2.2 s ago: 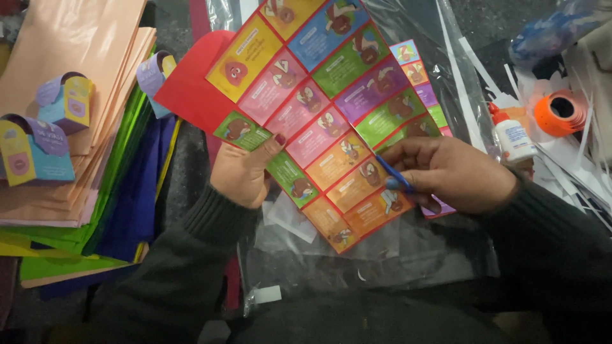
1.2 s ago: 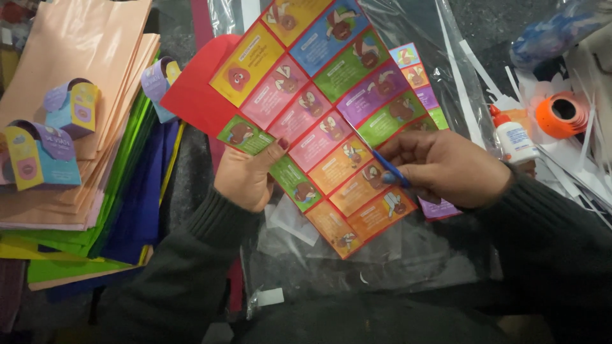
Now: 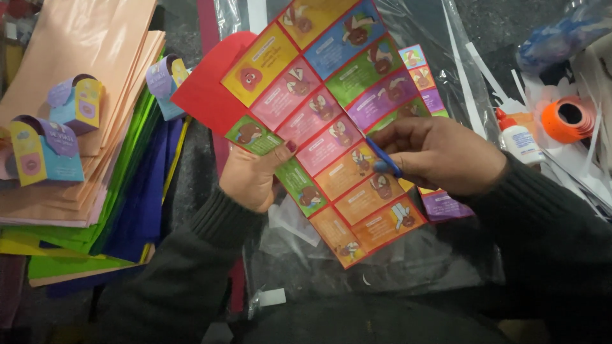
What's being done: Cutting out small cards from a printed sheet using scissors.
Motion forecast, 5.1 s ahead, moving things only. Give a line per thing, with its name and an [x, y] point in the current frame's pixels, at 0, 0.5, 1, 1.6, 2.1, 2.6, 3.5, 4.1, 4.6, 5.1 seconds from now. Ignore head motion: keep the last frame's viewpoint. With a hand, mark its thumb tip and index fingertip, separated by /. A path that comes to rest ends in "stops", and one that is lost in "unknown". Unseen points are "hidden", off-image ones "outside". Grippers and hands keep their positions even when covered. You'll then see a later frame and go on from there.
blue-handled scissors: [373, 145] [375, 147] [374, 150] [373, 147] [368, 143] [368, 142] [362, 129] [358, 121] [358, 120] [359, 117]
red-bordered printed card sheet: [320, 124] [319, 125] [320, 132] [320, 136] [322, 140] [324, 150] [331, 155] [331, 162] [331, 162] [334, 166]
left hand: [292, 146]/[283, 112] [279, 137]/[277, 111] [278, 132]/[279, 110] [283, 134]/[280, 106] [285, 135]/[287, 112] [290, 138]/[292, 116] [295, 140]/[299, 119] [300, 144]/[302, 120] [300, 144]/[303, 119] [306, 148]/[309, 123]
right hand: [382, 163]/[369, 149] [384, 166]/[371, 152] [383, 166]/[369, 153] [382, 166]/[371, 151] [375, 158]/[364, 148] [374, 159]/[365, 144] [367, 146]/[357, 135] [363, 141]/[353, 125] [363, 139]/[355, 127] [362, 136]/[355, 121]

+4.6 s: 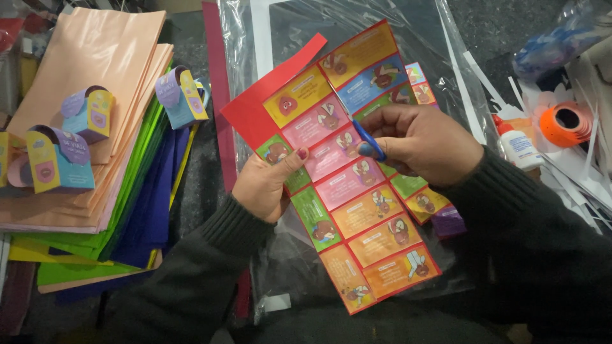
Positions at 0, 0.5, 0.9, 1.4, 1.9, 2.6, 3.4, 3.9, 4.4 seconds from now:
blue-handled scissors: [360, 128] [360, 125] [360, 121] [368, 112] [383, 125] [377, 113] [392, 184] [375, 207] [370, 205]
red-bordered printed card sheet: [333, 169] [336, 173] [338, 178] [329, 173] [316, 159] [318, 132] [278, 111] [260, 103] [265, 107]
single-column strip of colorful cards: hidden hidden [394, 164] [370, 137] stops
left hand: [303, 151]/[306, 128] [309, 156]/[311, 131] [311, 157]/[318, 136] [304, 152]/[307, 128] [291, 144]/[290, 118] [316, 167]/[325, 147] [282, 147]/[286, 125] [268, 136]/[273, 117] [275, 137]/[278, 121]
right hand: [364, 147]/[356, 135] [363, 144]/[356, 130] [363, 140]/[356, 128] [372, 133]/[365, 121] [390, 152]/[380, 123] [384, 142]/[379, 112] [411, 200]/[385, 178] [393, 227]/[369, 208] [386, 224]/[361, 206]

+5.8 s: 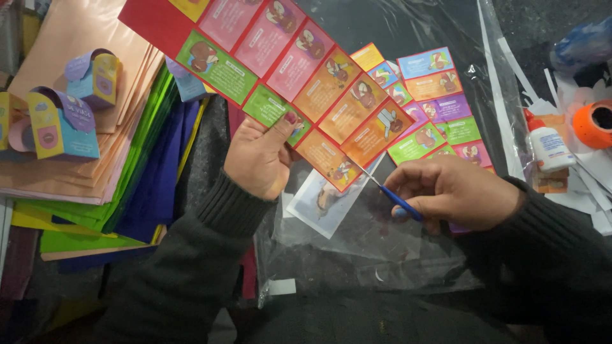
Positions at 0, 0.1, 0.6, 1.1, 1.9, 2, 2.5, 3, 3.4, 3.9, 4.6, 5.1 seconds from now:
blue-handled scissors: [387, 191] [387, 191] [384, 191] [383, 190] [375, 181] [380, 185] [392, 196] [380, 187] [376, 187] stops
red-bordered printed card sheet: [280, 79] [280, 79] [293, 90] [302, 94] [306, 97] [305, 96] [323, 102] [323, 104] [321, 104] [319, 105] [328, 109] [334, 113]
left hand: [290, 117]/[295, 100] [290, 118]/[296, 101] [302, 126]/[305, 106] [304, 129]/[309, 112] [310, 131]/[319, 113] [311, 132]/[319, 114] [320, 139]/[331, 131] [327, 141]/[341, 136] [324, 140]/[339, 133] [299, 120]/[312, 114] [307, 125]/[321, 120] [317, 132]/[333, 131]
right hand: [396, 211]/[383, 198] [399, 211]/[383, 197] [397, 211]/[380, 197] [390, 208]/[378, 193] [385, 201]/[377, 156] [390, 205]/[380, 166] [409, 218]/[388, 211] [390, 205]/[369, 191] [387, 204]/[371, 193] [386, 204]/[372, 194] [385, 202]/[370, 191] [382, 204]/[369, 186]

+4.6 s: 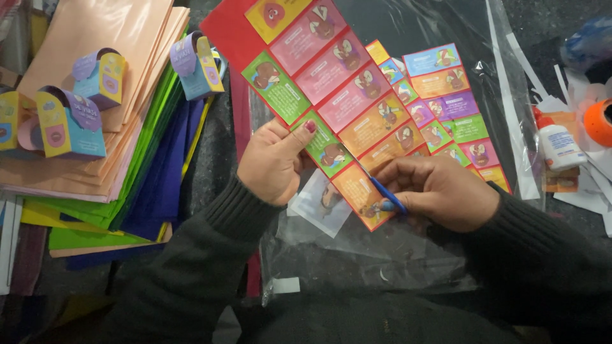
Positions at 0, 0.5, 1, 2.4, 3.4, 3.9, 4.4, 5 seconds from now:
red-bordered printed card sheet: [330, 108] [337, 112] [341, 114] [350, 118] [357, 125] stops
left hand: [309, 124]/[324, 119] [319, 131]/[335, 130] [324, 137]/[340, 134] [324, 137]/[339, 130] [321, 132]/[336, 131] [323, 137]/[335, 134] [329, 139]/[343, 137] [329, 140]/[340, 136]
right hand: [388, 201]/[372, 191] [385, 203]/[371, 185] [384, 201]/[371, 185] [386, 195]/[371, 178] stops

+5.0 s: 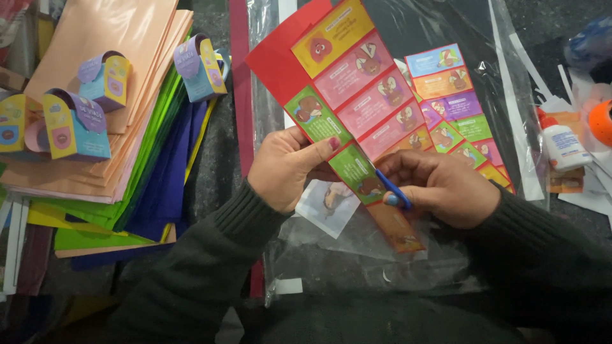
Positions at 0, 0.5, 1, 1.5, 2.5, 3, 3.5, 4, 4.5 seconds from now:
red-bordered printed card sheet: [361, 124] [369, 128] [355, 137] [367, 142] [367, 144] [371, 147] stops
left hand: [331, 141]/[342, 136] [337, 147]/[349, 141] [322, 132]/[333, 124] [329, 137]/[344, 132] [331, 141]/[343, 138] [331, 138]/[345, 137] [335, 141]/[347, 136] [325, 134]/[337, 125] [327, 137]/[341, 127]

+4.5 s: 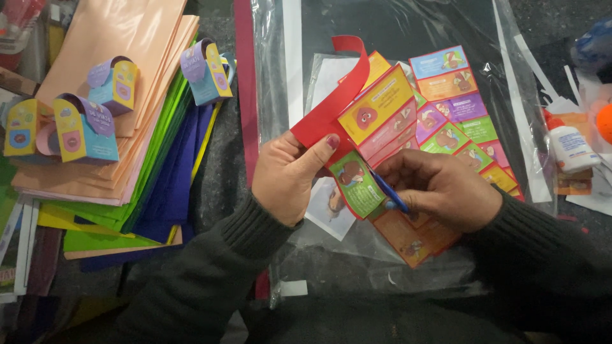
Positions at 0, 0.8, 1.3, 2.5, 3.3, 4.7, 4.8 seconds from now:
blue-handled scissors: [379, 180] [377, 177] [379, 175] [422, 142] [429, 122] [406, 127] [408, 125]
red-bordered printed card sheet: [373, 153] [377, 155] [379, 156] [379, 161] [387, 167] stops
left hand: [329, 141]/[343, 130] [337, 149]/[349, 139] [339, 149]/[349, 141] [314, 129]/[322, 124] [329, 150]/[343, 128] [333, 147]/[355, 131] [334, 146]/[355, 130]
right hand: [393, 200]/[378, 179] [392, 197]/[378, 179] [396, 196]/[382, 176] [437, 169]/[424, 139] [470, 133]/[437, 98] [449, 133]/[401, 117] [450, 131]/[402, 115]

